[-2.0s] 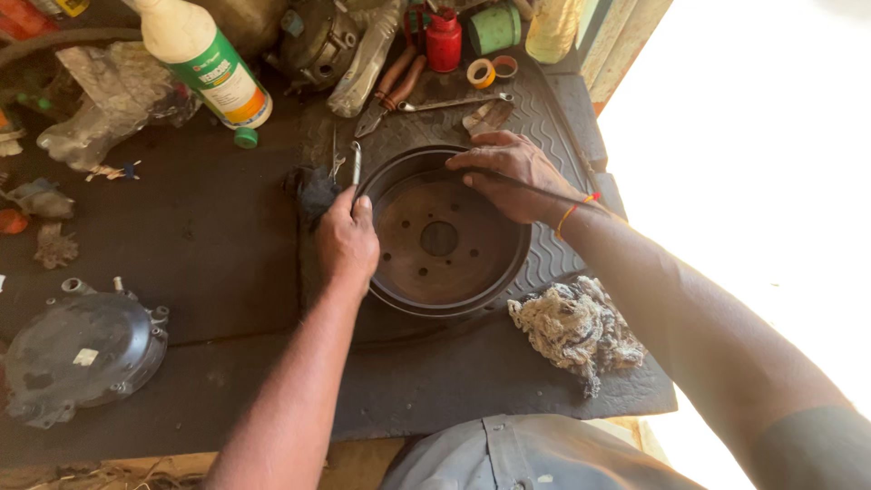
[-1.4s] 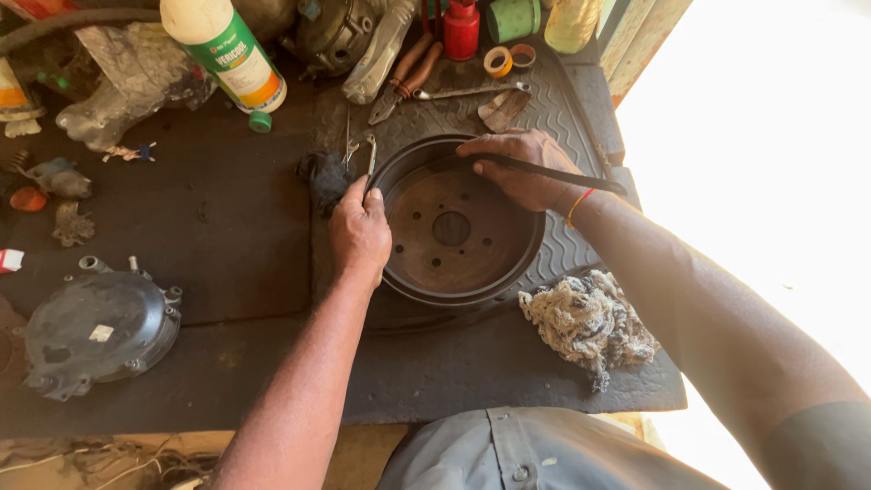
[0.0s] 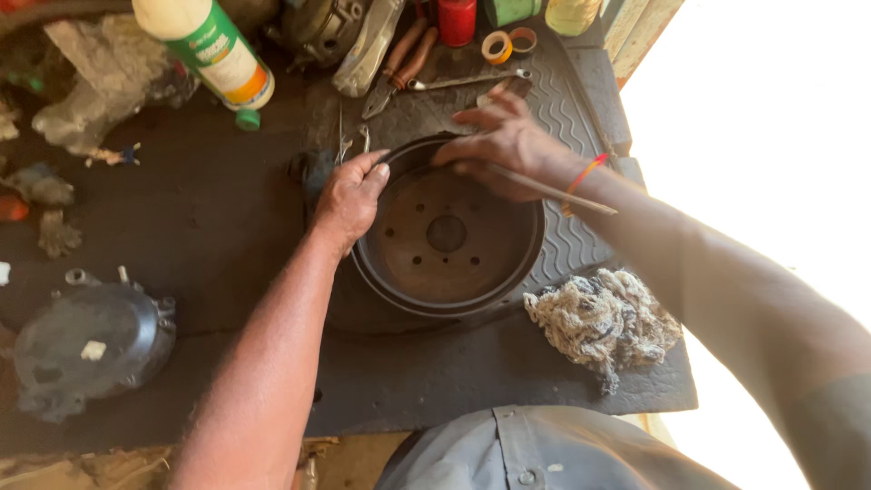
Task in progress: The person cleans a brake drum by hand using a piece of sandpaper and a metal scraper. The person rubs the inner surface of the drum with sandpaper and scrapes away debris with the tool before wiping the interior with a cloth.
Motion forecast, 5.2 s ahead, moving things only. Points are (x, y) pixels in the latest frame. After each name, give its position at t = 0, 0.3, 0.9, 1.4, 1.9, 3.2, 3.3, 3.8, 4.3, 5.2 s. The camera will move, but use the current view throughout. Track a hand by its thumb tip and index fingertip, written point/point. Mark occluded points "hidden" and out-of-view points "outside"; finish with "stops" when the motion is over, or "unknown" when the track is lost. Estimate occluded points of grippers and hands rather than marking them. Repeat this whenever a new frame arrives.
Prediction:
long flat metal scraper blade: (533, 184) (536, 177) (525, 189) (516, 198) hidden (525, 197) (526, 194) (512, 183) (487, 190) (484, 192)
left hand: (386, 168)/(390, 155) (388, 162)/(393, 148) (391, 162)/(395, 148) (389, 163)/(393, 148) (390, 162)/(397, 149) (349, 191)/(347, 173) (349, 184)/(352, 166) (356, 173)/(360, 153) (359, 171)/(365, 152) (359, 164)/(367, 145)
right hand: (462, 175)/(438, 163) (466, 165)/(443, 152) (474, 161)/(448, 149) (451, 182)/(428, 171) (468, 165)/(444, 153) (469, 170)/(451, 151) (472, 171)/(455, 152) (458, 159)/(436, 145) (433, 172)/(409, 162) (429, 175)/(404, 160)

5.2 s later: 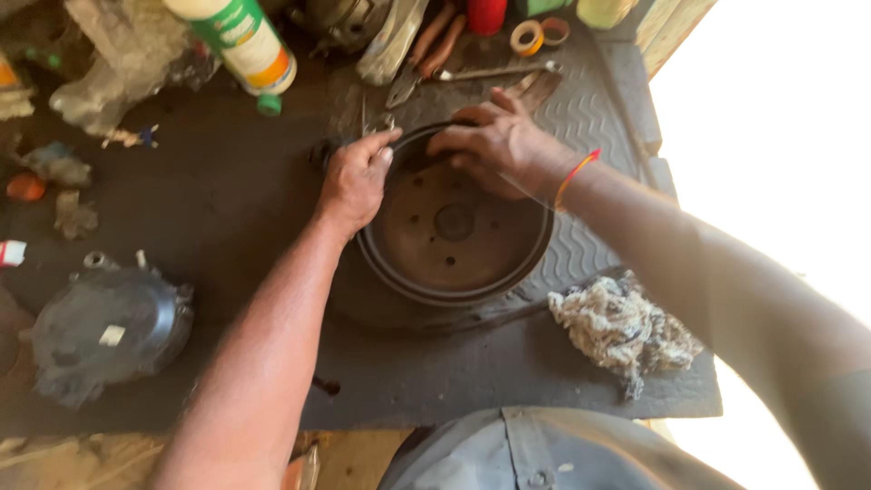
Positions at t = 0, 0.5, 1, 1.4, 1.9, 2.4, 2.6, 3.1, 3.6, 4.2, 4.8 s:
round metal brake drum: (455, 214) (460, 211) (467, 201) (465, 202) (462, 202) (464, 204) (461, 206) (464, 207) (460, 208) (460, 203) (472, 205)
long flat metal scraper blade: (514, 186) (530, 209) (537, 176) (522, 170) (536, 160) (541, 160) (543, 160) (523, 166) (523, 217) (563, 175) (581, 174)
left hand: (387, 152)/(395, 133) (442, 125)/(446, 109) (391, 151)/(395, 132) (388, 150)/(392, 131) (389, 149)/(396, 129) (392, 148)/(399, 128) (390, 148)/(397, 129) (393, 147)/(400, 128) (391, 148)/(399, 128) (394, 147)/(401, 126) (404, 148)/(410, 130)
right hand: (459, 167)/(434, 150) (494, 170)/(479, 146) (492, 154)/(475, 134) (477, 149)/(456, 133) (485, 141)/(461, 128) (467, 155)/(444, 138) (478, 146)/(453, 130) (459, 154)/(439, 135) (465, 189)/(446, 166) (577, 168)/(541, 104) (482, 190)/(471, 167)

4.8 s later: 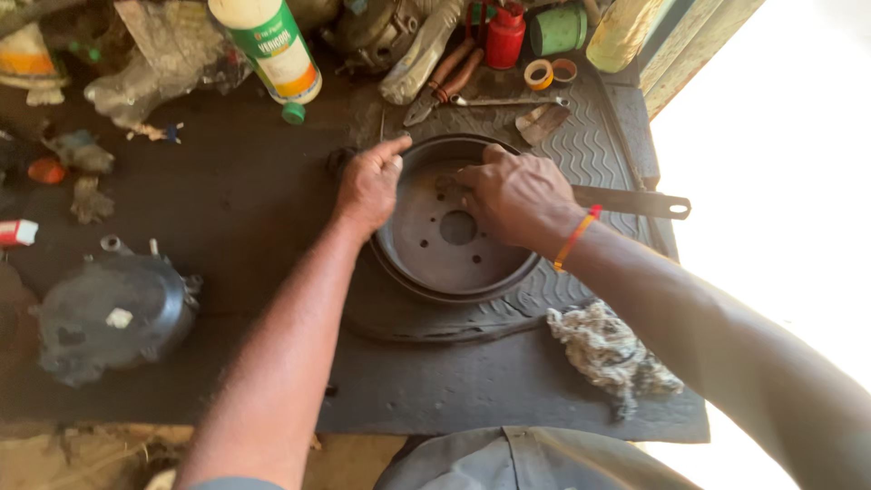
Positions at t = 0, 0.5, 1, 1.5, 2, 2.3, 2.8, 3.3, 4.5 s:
long flat metal scraper blade: (565, 196) (512, 200) (511, 199) (499, 207) (503, 212) (517, 185) (516, 209) (522, 207) (508, 191)
right hand: (471, 203)/(462, 180) (432, 188)/(436, 181) (431, 219)/(414, 207) (425, 226)/(417, 213) (430, 227)/(407, 213) (438, 191)/(423, 178) (440, 223)/(414, 215) (434, 208)/(419, 187) (429, 207)/(417, 198)

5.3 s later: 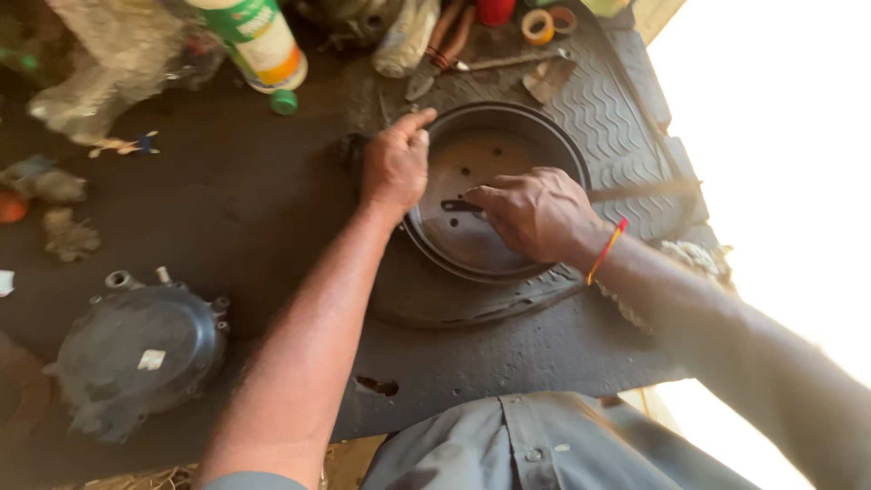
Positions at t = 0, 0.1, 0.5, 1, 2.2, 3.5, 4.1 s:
round metal brake drum: (495, 192) (495, 192) (500, 191) (479, 215) (491, 200) stops
long flat metal scraper blade: (572, 195) (579, 198) (585, 198) (584, 182) (540, 174) (539, 188) (542, 195)
left hand: (424, 129)/(431, 110) (425, 130)/(425, 106) (418, 195)/(391, 172) (412, 163)/(413, 143) (408, 141)/(419, 129) stops
right hand: (488, 218)/(468, 200) (491, 212)/(473, 194) (499, 218)/(485, 203) (494, 177)/(483, 164) (446, 197)/(440, 185) (450, 190)/(443, 175) (450, 216)/(447, 205)

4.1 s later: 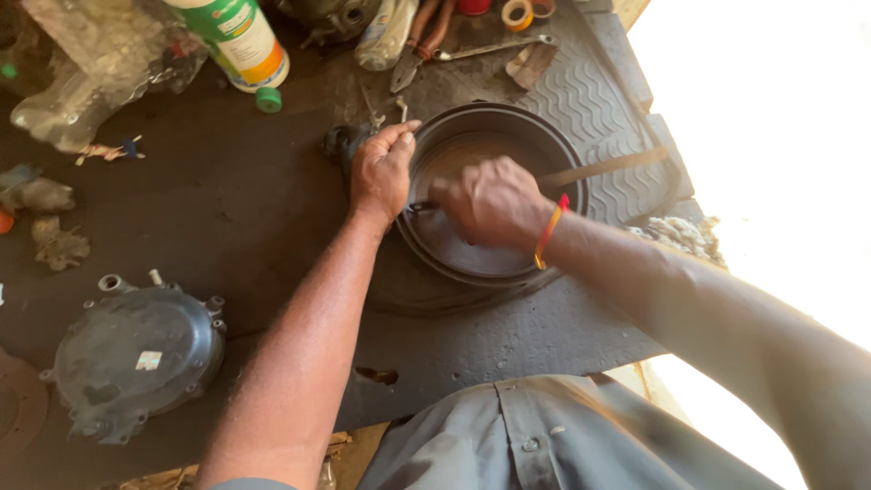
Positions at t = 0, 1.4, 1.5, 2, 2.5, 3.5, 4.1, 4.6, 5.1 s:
round metal brake drum: (491, 195) (491, 192) (491, 193) (485, 194) (485, 195) (509, 208) (497, 208) stops
long flat metal scraper blade: (539, 182) (538, 181) (540, 181) (555, 165) (541, 188) (607, 173) (577, 189) (553, 188) (573, 203)
left hand: (410, 134)/(419, 125) (409, 132)/(420, 123) (409, 134)/(419, 125) (407, 135)/(416, 126) (404, 132)/(415, 123) (393, 170)/(385, 158) (396, 156)/(392, 144) stops
right hand: (450, 207)/(447, 196) (460, 218)/(459, 213) (453, 213)/(461, 207) (470, 187)/(463, 179) (464, 231)/(458, 227) (499, 236)/(477, 222) (482, 253)/(472, 255) (459, 231)/(457, 224) (469, 246)/(464, 244)

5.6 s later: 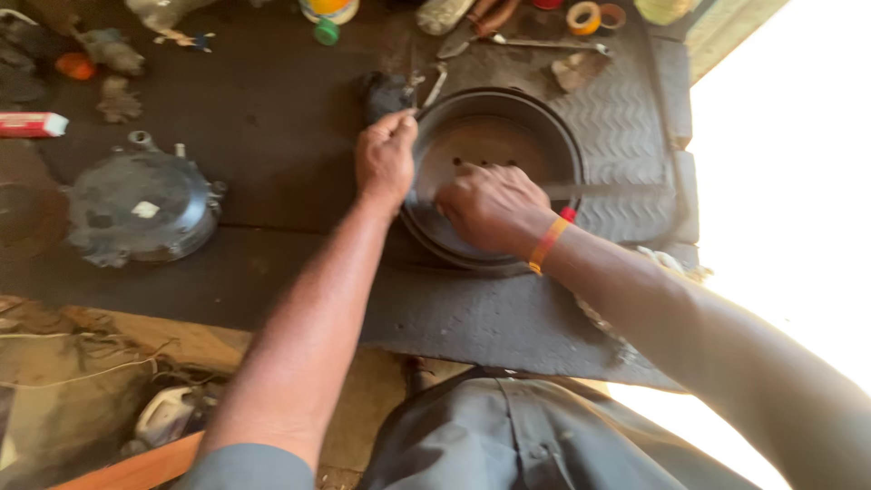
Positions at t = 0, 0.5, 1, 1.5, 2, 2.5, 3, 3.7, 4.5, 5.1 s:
long flat metal scraper blade: (547, 192) (708, 168) (671, 187) (645, 164) stops
folded brown sandpaper: (578, 69) (578, 69) (578, 69) (582, 88) (451, 149) (441, 161) (432, 158) (454, 150) (438, 181) (471, 194)
left hand: (409, 118)/(414, 113) (381, 149)/(380, 137) (400, 118)/(382, 91) (391, 114)/(387, 92) (385, 148)/(384, 136) (397, 162)/(398, 146) (397, 162)/(398, 153) (401, 163)/(403, 153) (399, 162)/(401, 150) (403, 165)/(407, 154)
right hand: (449, 208)/(448, 210) (613, 124)/(613, 97) (588, 183)/(585, 154) (567, 95)/(574, 70) (463, 174)/(449, 152) (446, 221)/(448, 173) (440, 199)/(432, 155) (450, 198)/(455, 147) (440, 233)/(432, 189) (515, 188)/(505, 155)

